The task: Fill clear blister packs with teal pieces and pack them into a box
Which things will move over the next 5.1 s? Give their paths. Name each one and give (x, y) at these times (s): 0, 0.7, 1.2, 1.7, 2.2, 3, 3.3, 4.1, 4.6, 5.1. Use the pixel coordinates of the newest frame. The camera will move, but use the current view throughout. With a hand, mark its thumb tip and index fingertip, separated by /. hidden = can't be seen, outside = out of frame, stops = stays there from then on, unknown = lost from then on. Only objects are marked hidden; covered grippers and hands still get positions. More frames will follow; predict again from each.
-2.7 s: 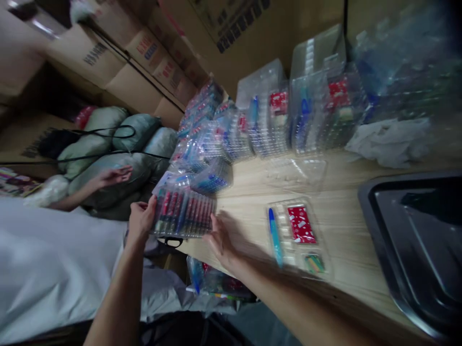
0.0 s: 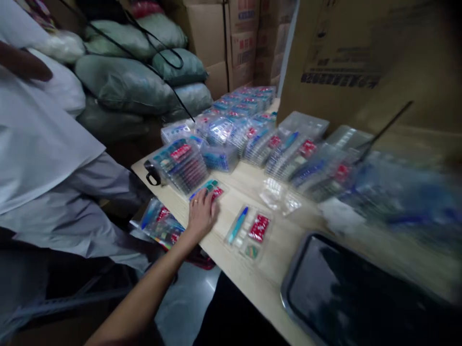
clear blister tray: (280, 197) (280, 197) (281, 198) (316, 268) (336, 276) (354, 294) (356, 310) (358, 307) (328, 288) (331, 289)
small teal piece: hidden hidden hidden hidden hidden hidden hidden (364, 324) (343, 260) hidden
left hand: (213, 204)/(213, 193) (265, 261)/(262, 231) (247, 245)/(253, 228) (307, 240)/(291, 215) (326, 265)/(321, 234) (441, 311)/(446, 293) (423, 308)/(408, 285) (383, 341)/(370, 312) (340, 262)/(351, 269) (346, 267)/(350, 273)

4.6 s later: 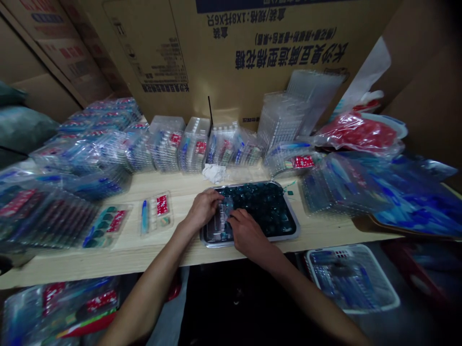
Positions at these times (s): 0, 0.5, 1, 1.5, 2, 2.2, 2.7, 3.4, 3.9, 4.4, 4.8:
small teal piece: hidden hidden (238, 200) (235, 202) (232, 201) (233, 202) (230, 205) hidden hidden hidden hidden
left hand: (220, 201)/(225, 201) (223, 202)/(229, 203) (241, 196)/(241, 198) (238, 202)/(232, 200) (234, 206)/(233, 203) (232, 204)/(233, 203) (233, 205)/(228, 205) (211, 202)/(208, 198) (223, 209)/(227, 210) (227, 204)/(229, 199) (233, 203)/(230, 201)
right hand: (236, 228)/(228, 227) (248, 214)/(241, 206) (245, 203)/(236, 193) (238, 205)/(232, 198) (231, 205)/(230, 203) (231, 207)/(235, 203) (232, 211)/(233, 215) (249, 204)/(240, 197) (257, 206)/(252, 201) (241, 207)/(241, 205) (236, 209)/(232, 200)

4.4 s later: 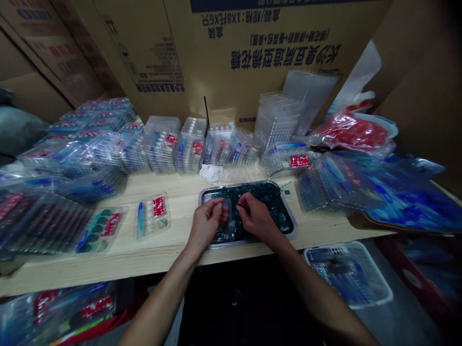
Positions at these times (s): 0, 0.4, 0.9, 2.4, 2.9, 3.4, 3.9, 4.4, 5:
small teal piece: hidden (233, 202) (232, 203) hidden hidden hidden (223, 210) stops
small teal piece: hidden hidden hidden hidden hidden hidden hidden (225, 221) (220, 213)
left hand: (226, 204)/(228, 200) (232, 204)/(229, 201) (235, 206)/(228, 203) (218, 213)/(215, 208) (216, 209)/(211, 206) (225, 217)/(226, 214) (219, 214)/(221, 207) (228, 220)/(224, 220) (220, 218)/(213, 213)
right hand: (241, 207)/(240, 206) (235, 209)/(231, 201) (231, 207)/(227, 199) (258, 198)/(254, 193) (222, 234)/(212, 227) (240, 214)/(234, 212) (236, 214)/(233, 214) (227, 226)/(228, 227) (229, 223)/(219, 215)

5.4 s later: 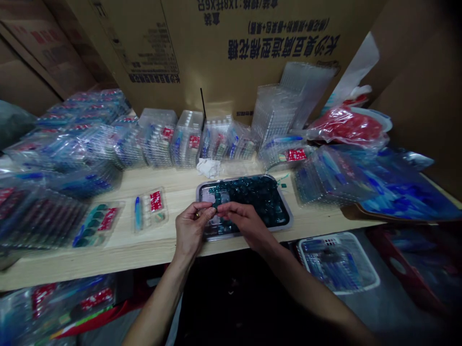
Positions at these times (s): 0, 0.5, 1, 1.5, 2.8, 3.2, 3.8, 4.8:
small teal piece: (216, 206) (220, 213) (218, 217) stops
small teal piece: hidden hidden hidden (227, 197) (222, 207) (220, 208) (217, 211) (212, 210)
left hand: (215, 209)/(210, 205) (221, 218)/(225, 215) (219, 224)/(225, 219) (231, 201)/(226, 200) (227, 209)/(224, 204) (219, 212)/(220, 209) (222, 213)/(213, 215) (213, 212)/(212, 202)
right hand: (226, 213)/(216, 212) (253, 199)/(249, 194) (252, 192)/(249, 191) (233, 204)/(228, 195) (225, 205)/(226, 208) (225, 207)/(225, 211) (221, 210)/(223, 216) (216, 210)/(217, 206)

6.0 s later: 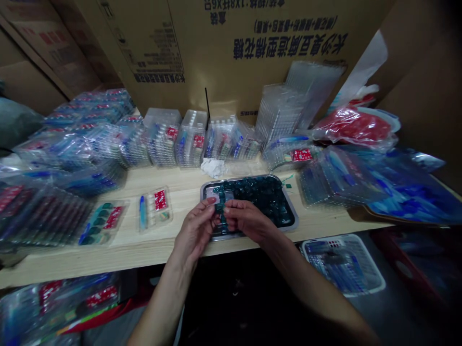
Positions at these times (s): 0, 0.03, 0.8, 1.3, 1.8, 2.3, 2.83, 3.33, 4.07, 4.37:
clear blister tray: (222, 210) (222, 210) (222, 210) (222, 210) (222, 210) (222, 210) (213, 216) (147, 195) (143, 215) (153, 215)
blister pack with blue pen and red packet: (155, 209) (155, 209) (155, 209) (155, 209) (155, 209) (155, 209) (155, 209) (154, 216) (150, 215) (153, 218)
small teal piece: (221, 190) (221, 190) (221, 190) (221, 190) (221, 190) (221, 190) (221, 190) (145, 180) (150, 195) (151, 201)
small teal piece: (222, 196) (222, 196) (222, 196) (222, 196) (222, 196) (222, 196) (222, 196) (148, 185) (152, 201) (153, 207)
small teal piece: (222, 206) (222, 206) (222, 206) (222, 206) (222, 206) (222, 206) (222, 206) (199, 209) (165, 212) (152, 214)
small teal piece: hidden hidden hidden hidden (224, 219) (224, 219) (224, 219) (200, 219) (168, 219) (156, 219)
small teal piece: (220, 207) (221, 206) (224, 205) (224, 214) (225, 228) stops
left hand: (215, 208)/(214, 199) (217, 208)/(214, 198) (227, 209)/(214, 198) (221, 214)/(219, 207) (225, 231)/(227, 225) (212, 227)/(212, 214) (197, 222)/(198, 211) (129, 222)/(137, 218) (130, 210)/(126, 208) (136, 205)/(134, 201)
right hand: (222, 210)/(225, 212) (222, 210)/(226, 212) (227, 207)/(229, 210) (226, 214)/(231, 216) (238, 222)/(232, 219) (239, 215)/(238, 218) (222, 211)/(223, 207) (151, 194)/(146, 189) (140, 232)/(138, 220) (157, 209)/(159, 206)

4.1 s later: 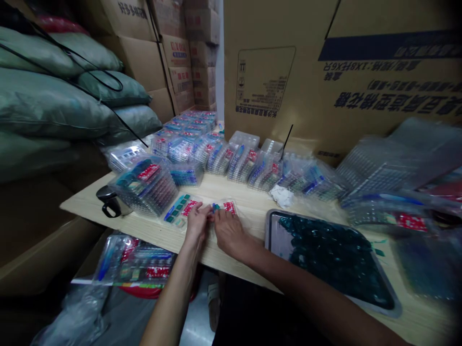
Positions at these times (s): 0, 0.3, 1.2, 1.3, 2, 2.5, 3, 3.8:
clear blister tray: (221, 213) (225, 217) (229, 214) (229, 214) (231, 205) (234, 198) (238, 192) (225, 211)
small teal piece: (221, 198) (219, 203) (220, 201) (221, 202) (223, 198) (224, 193) (225, 187) (215, 198)
small teal piece: (223, 203) (220, 209) (222, 206) (222, 207) (226, 201) (228, 195) (230, 189) (217, 202)
small teal piece: (233, 219) (221, 215) hidden hidden hidden (232, 197) (235, 190) (220, 207)
small teal piece: (234, 226) (223, 221) hidden hidden hidden (237, 199) (240, 192) (222, 212)
small teal piece: (303, 266) (303, 266) (214, 236) (214, 237) (231, 208) (233, 211) (246, 195) (226, 217)
left hand: (213, 205)/(206, 202) (213, 203)/(211, 198) (216, 239)/(215, 231) (216, 237)/(215, 231) (234, 211)/(230, 207) (234, 210)/(230, 207) (247, 198)/(245, 193) (215, 215)/(214, 211)
right hand: (215, 227)/(213, 216) (233, 213)/(232, 210) (231, 227)/(222, 214) (231, 226)/(223, 212) (236, 207)/(231, 199) (242, 200)/(234, 202) (252, 192)/(243, 188) (239, 223)/(224, 209)

